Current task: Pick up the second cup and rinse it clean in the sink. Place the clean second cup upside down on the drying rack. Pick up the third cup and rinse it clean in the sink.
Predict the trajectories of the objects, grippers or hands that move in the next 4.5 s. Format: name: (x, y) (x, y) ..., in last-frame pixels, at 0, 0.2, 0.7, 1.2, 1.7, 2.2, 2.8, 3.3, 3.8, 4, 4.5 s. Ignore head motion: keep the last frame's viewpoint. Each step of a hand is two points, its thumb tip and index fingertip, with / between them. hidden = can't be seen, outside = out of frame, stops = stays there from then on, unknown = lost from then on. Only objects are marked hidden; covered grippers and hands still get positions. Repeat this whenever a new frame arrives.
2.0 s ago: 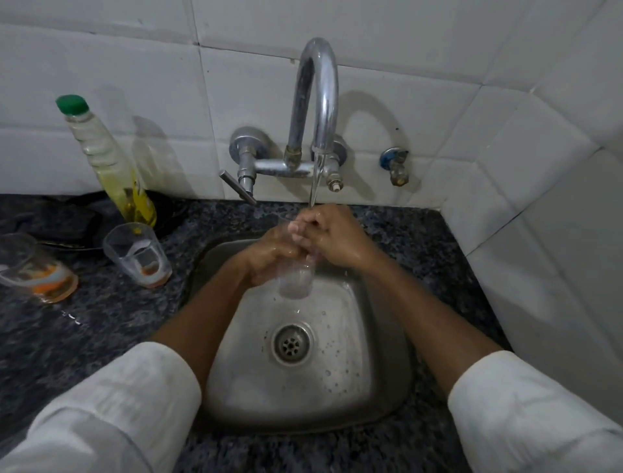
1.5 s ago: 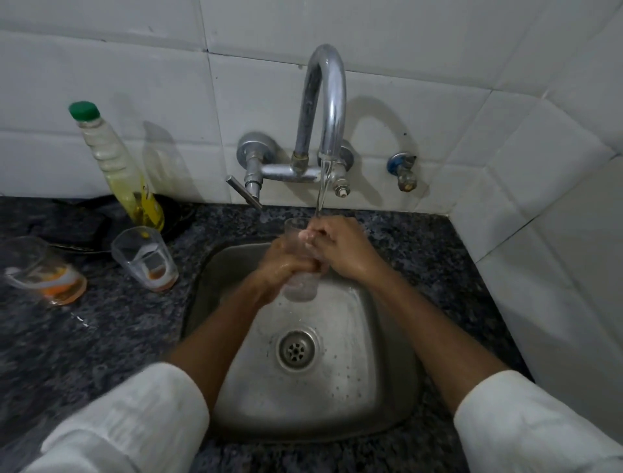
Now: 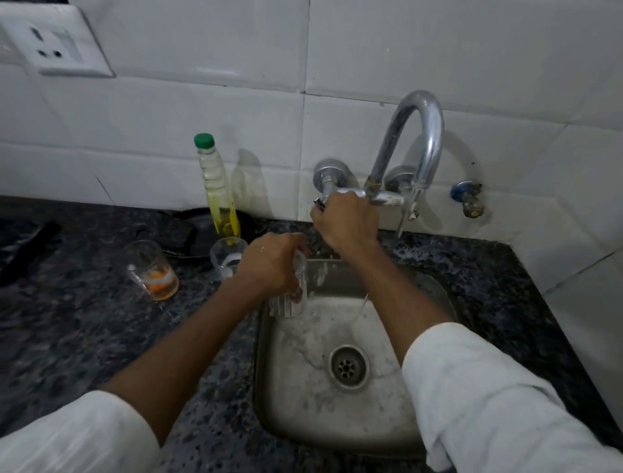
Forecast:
ribbed clear glass: (288, 285) (281, 282) (314, 312) (308, 327) (2, 245) outside outside outside outside outside hidden
plain clear glass: (229, 258) (229, 258) (229, 258) (229, 258) (229, 258) (229, 258) (229, 258) (229, 258) (229, 258) (232, 267) (333, 275)
metal tap lever handle: (320, 205) (329, 220) (331, 215) stops
left hand: (303, 298)/(303, 255) (292, 294)/(295, 254) (355, 311)/(346, 250) (237, 322)/(242, 300) outside outside outside (66, 225)/(70, 211) (167, 237)/(176, 227) (173, 237)/(180, 226) (306, 220)/(307, 227)
right hand: (318, 198)/(334, 200) (328, 197)/(326, 222) (294, 331)/(308, 301) (283, 357)/(302, 316) outside outside outside (95, 216)/(101, 208) (218, 273)/(247, 241) (204, 286)/(236, 253) (313, 277)/(343, 260)

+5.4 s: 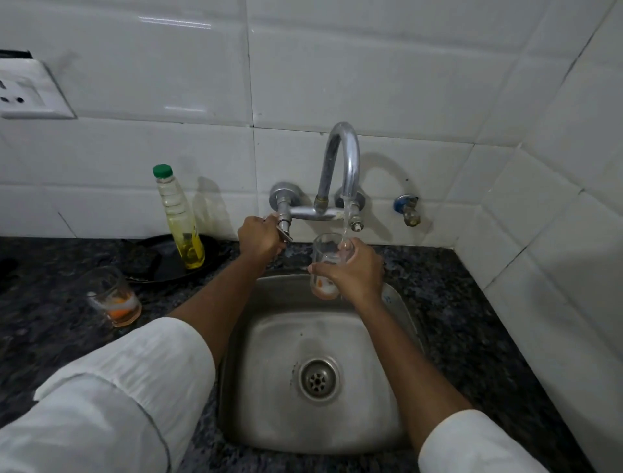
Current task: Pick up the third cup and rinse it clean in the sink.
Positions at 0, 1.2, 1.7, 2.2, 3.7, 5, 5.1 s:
plain clear glass: (328, 266) (323, 277) (327, 295) (333, 283) (333, 271) (334, 274) (325, 268)
left hand: (272, 213)/(279, 233) (312, 275)/(336, 279) (324, 279)/(327, 292) (325, 281)/(333, 282) (320, 266)/(319, 260) (320, 264)/(336, 278) (312, 263)/(331, 270)
right hand: (309, 265)/(336, 254) (318, 281)/(311, 280) (326, 315)/(326, 314) (324, 292)/(317, 295) (320, 284)/(309, 289) (324, 289)/(320, 292) (317, 267)/(308, 273)

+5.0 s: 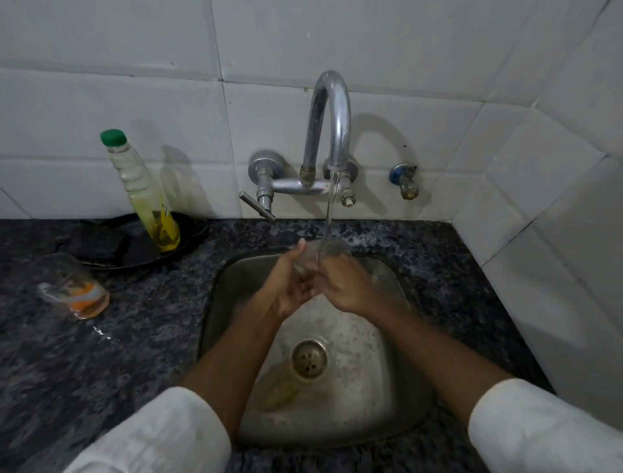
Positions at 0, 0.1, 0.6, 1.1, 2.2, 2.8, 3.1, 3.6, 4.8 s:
plain clear glass: (322, 257) (312, 250) (312, 262) (306, 255) (324, 253) (313, 277) (318, 251) (315, 268) (319, 256)
left hand: (308, 244)/(325, 259) (298, 244)/(319, 250) (303, 240)/(319, 256) (292, 240)/(318, 251) (340, 264)/(321, 226) (320, 300)/(326, 266) (335, 261)/(324, 252) (338, 282)/(331, 251) (336, 289)/(333, 258)
right hand: (311, 272)/(307, 275) (303, 248)/(293, 255) (300, 281)/(296, 280) (294, 260)/(300, 267) (332, 256)/(311, 259) (320, 268)/(326, 277) (317, 246)/(317, 258) (319, 246)/(318, 257) (315, 234)/(326, 252)

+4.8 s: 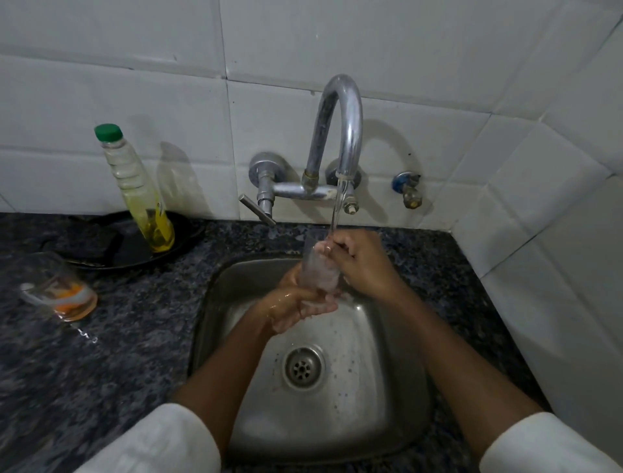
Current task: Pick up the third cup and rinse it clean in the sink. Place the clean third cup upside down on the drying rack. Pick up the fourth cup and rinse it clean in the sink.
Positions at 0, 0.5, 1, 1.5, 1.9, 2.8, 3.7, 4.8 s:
plain clear glass: (320, 265) (316, 274) (223, 286) (181, 288) (218, 353) outside outside outside
left hand: (336, 300)/(334, 267) (333, 290)/(322, 256) (247, 299)/(245, 252) (226, 297)/(224, 252) (265, 321)/(266, 277) outside outside outside
right hand: (317, 243)/(328, 261) (327, 285)/(321, 284) (237, 211)/(269, 211) (247, 267)/(250, 253) (233, 338)/(260, 304) outside outside outside/(67, 254)

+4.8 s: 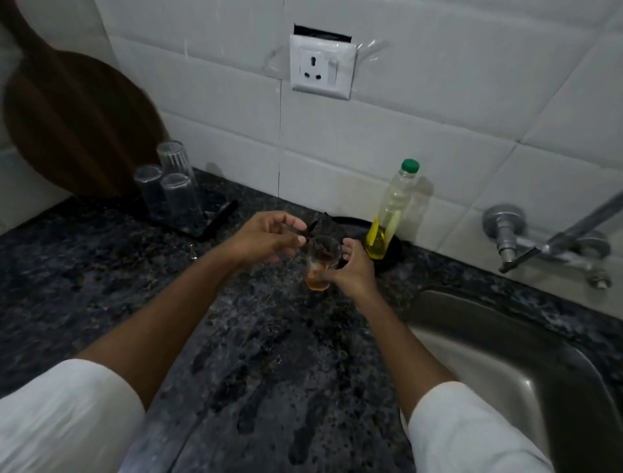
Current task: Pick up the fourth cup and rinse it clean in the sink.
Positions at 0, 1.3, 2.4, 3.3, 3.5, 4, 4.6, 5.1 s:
plain clear glass: (321, 263) (573, 331) (568, 334) (532, 333) (547, 317) (533, 332) (531, 325) (556, 342)
metal tap lever handle: (520, 259) (529, 251) (517, 259) stops
left hand: (302, 241)/(304, 230) (582, 253)/(509, 264) (528, 269)/(510, 288) (550, 309)/(550, 330) (562, 315)/(572, 327) (560, 324)/(542, 330) (545, 316)/(544, 329) (598, 377)/(597, 330)
right hand: (308, 271)/(340, 243) (582, 335)/(597, 316) (569, 331)/(597, 324) (551, 359)/(545, 361) (558, 326)/(544, 326) (551, 360)/(541, 353) (545, 348)/(529, 348) (568, 357)/(545, 341)

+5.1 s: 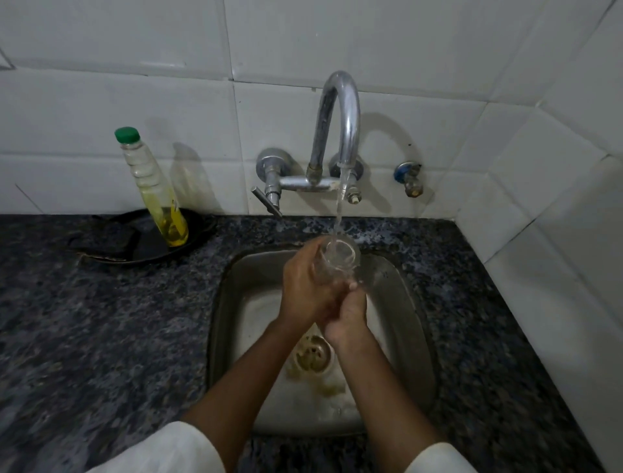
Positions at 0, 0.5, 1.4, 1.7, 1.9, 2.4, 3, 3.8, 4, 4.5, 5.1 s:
plain clear glass: (336, 263) (329, 269) (324, 275) (318, 266) (315, 259) (323, 270) (319, 261) (328, 287) (314, 288) (323, 279) (325, 262)
left hand: (351, 284)/(336, 244) (311, 264)/(335, 271) (309, 248)/(331, 271) (306, 245)/(323, 260) (303, 254)/(330, 259) (319, 255)/(330, 260) (313, 255)/(331, 260) (328, 285)/(340, 290) (328, 289)/(336, 269) (341, 297)/(344, 269) (351, 267)/(332, 254)
right hand: (339, 274)/(320, 268) (318, 264)/(307, 269) (318, 295)/(318, 290) (311, 287)/(317, 287) (306, 255)/(303, 271) (316, 292)/(314, 285) (319, 264)/(311, 271) (317, 239)/(325, 260) (309, 255)/(320, 270) (324, 249)/(327, 268) (319, 240)/(326, 261)

